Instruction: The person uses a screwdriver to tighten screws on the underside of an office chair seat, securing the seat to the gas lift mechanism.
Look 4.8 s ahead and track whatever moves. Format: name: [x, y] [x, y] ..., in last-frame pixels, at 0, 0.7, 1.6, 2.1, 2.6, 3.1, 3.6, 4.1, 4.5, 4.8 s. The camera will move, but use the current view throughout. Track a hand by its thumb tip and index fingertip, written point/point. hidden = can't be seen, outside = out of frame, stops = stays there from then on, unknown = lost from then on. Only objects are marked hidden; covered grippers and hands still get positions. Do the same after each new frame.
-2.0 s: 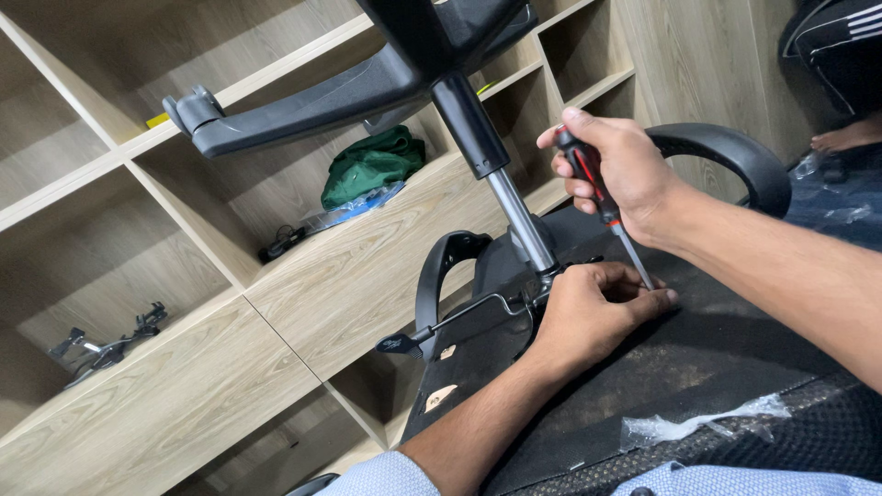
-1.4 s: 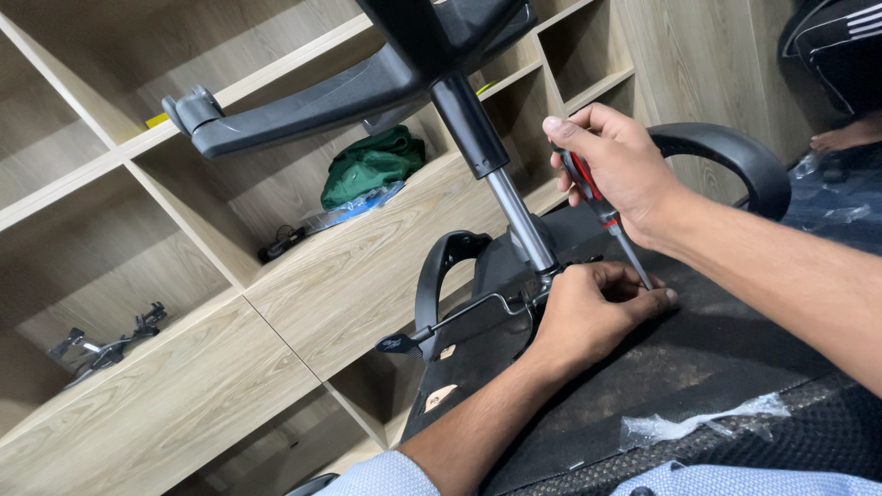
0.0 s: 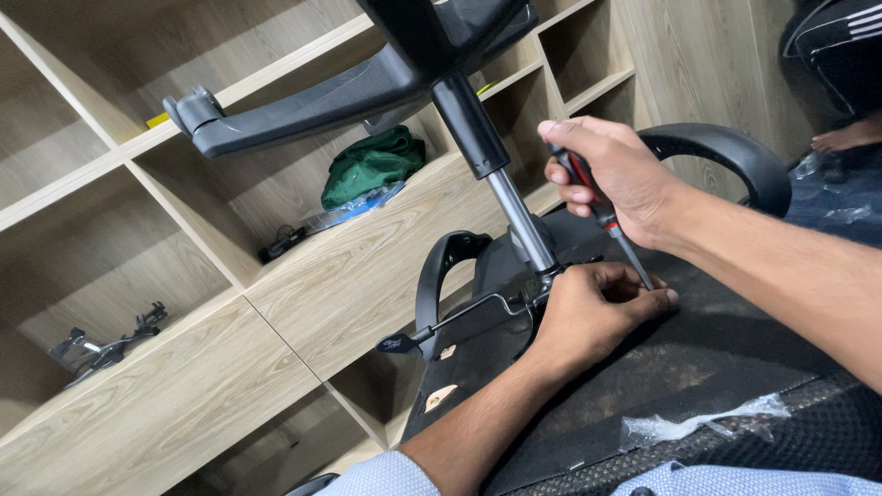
right hand: [547, 128]/[549, 150] [551, 123]/[538, 160] [551, 123]/[542, 158] [550, 125]/[557, 146] [561, 117]/[561, 151] [558, 117]/[565, 146] [557, 118]/[563, 146] [560, 120]/[542, 155] [563, 119]/[551, 141] [549, 128]/[544, 144]

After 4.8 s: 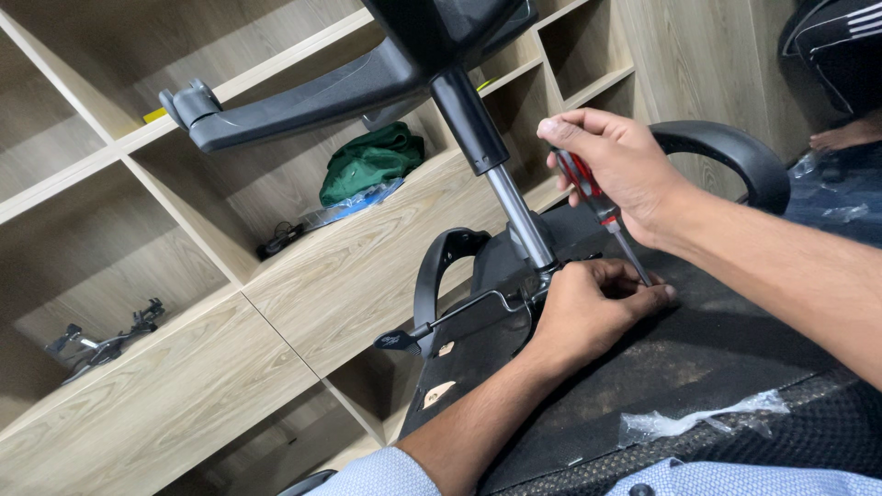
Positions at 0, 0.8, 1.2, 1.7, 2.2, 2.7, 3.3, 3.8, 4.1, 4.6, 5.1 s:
right hand: [549, 124]/[544, 140] [540, 137]/[538, 136] [577, 106]/[558, 119] [556, 111]/[561, 129] [567, 104]/[575, 122] [574, 98]/[558, 127] [561, 114]/[554, 147] [551, 122]/[558, 144] [551, 117]/[539, 149] [540, 127]/[550, 142] [553, 117]/[547, 148]

